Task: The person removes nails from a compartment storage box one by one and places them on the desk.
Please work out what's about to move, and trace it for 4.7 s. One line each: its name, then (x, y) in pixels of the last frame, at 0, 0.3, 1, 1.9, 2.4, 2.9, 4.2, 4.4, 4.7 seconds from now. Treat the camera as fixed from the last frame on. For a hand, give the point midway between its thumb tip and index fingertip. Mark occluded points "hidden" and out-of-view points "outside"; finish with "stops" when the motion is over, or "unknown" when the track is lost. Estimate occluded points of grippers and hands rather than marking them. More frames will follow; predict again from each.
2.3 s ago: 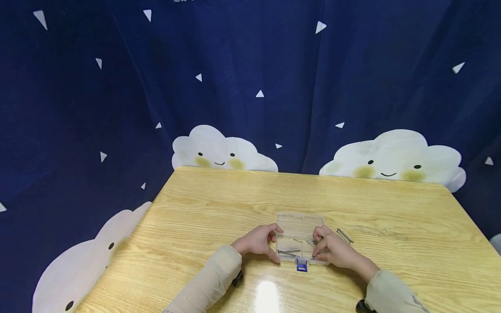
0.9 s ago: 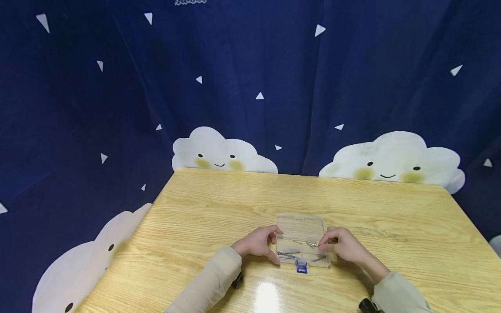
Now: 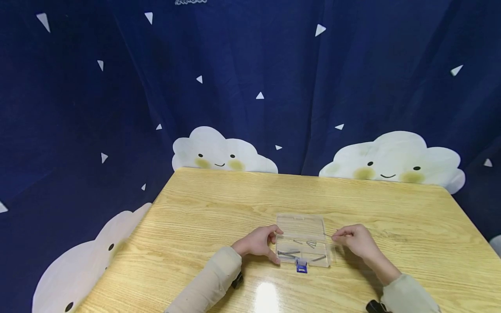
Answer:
short silver nail: (328, 236) (333, 233) (344, 231) (344, 234) stops
right hand: (334, 238) (339, 236) (349, 234) (351, 236) (349, 234) (338, 241) (318, 258) stops

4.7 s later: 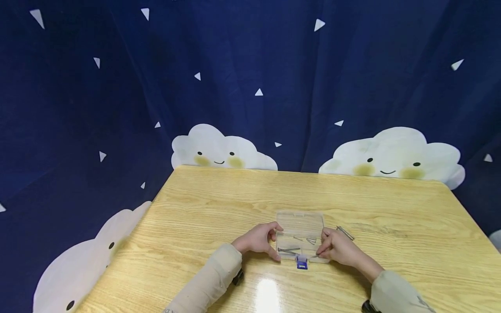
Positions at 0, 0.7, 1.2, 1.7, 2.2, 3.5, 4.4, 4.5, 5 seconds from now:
short silver nail: (318, 255) (318, 255) (319, 257) (322, 255) hidden (328, 252) (340, 240) (342, 239) (348, 233)
right hand: (319, 255) (317, 256) (322, 255) (323, 257) (323, 259) (330, 255) (344, 242) (345, 240) (352, 234)

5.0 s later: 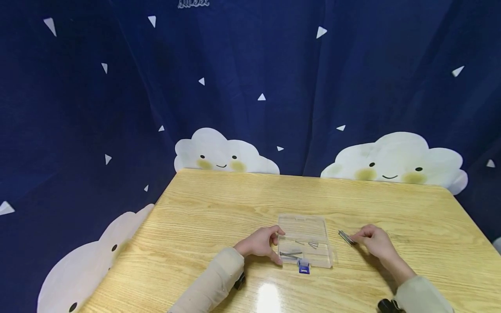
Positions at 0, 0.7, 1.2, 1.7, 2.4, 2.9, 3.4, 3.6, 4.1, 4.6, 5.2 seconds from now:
right hand: (354, 238) (356, 238) (356, 233) (333, 237) (306, 244) (297, 248) (288, 250) (287, 251) (286, 253) stops

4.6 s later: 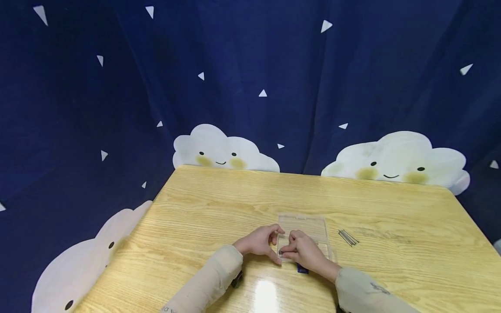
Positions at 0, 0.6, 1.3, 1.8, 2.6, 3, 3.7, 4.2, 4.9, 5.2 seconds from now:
long steel nail: (283, 252) (283, 252) (283, 249) (285, 242) (304, 240) (317, 241) (343, 246) (357, 250) (360, 255) (367, 261)
right hand: (283, 253) (283, 254) (284, 250) (287, 245) (304, 243) (317, 244) (343, 248) (356, 254) (359, 255) (360, 251)

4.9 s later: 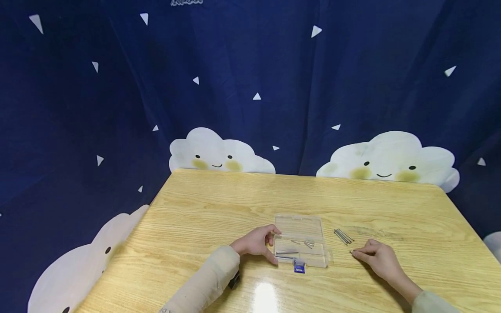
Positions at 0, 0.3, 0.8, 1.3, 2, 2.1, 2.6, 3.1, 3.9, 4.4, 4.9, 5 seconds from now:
right hand: (354, 253) (355, 249) (340, 247) (319, 244) (300, 244) (297, 245) (286, 249) (281, 253) stops

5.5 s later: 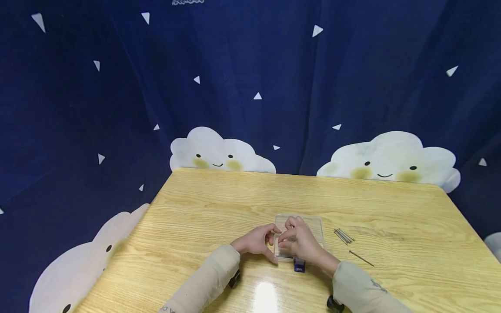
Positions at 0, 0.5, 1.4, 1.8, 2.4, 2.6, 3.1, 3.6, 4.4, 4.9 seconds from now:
long steel nail: (282, 243) (290, 239) (316, 241) (331, 244) (348, 251) (350, 252) (352, 255) hidden hidden (353, 255)
right hand: (281, 245) (289, 241) (315, 242) (329, 245) (346, 250) (348, 250) (348, 252) (337, 247) (305, 245) (291, 248)

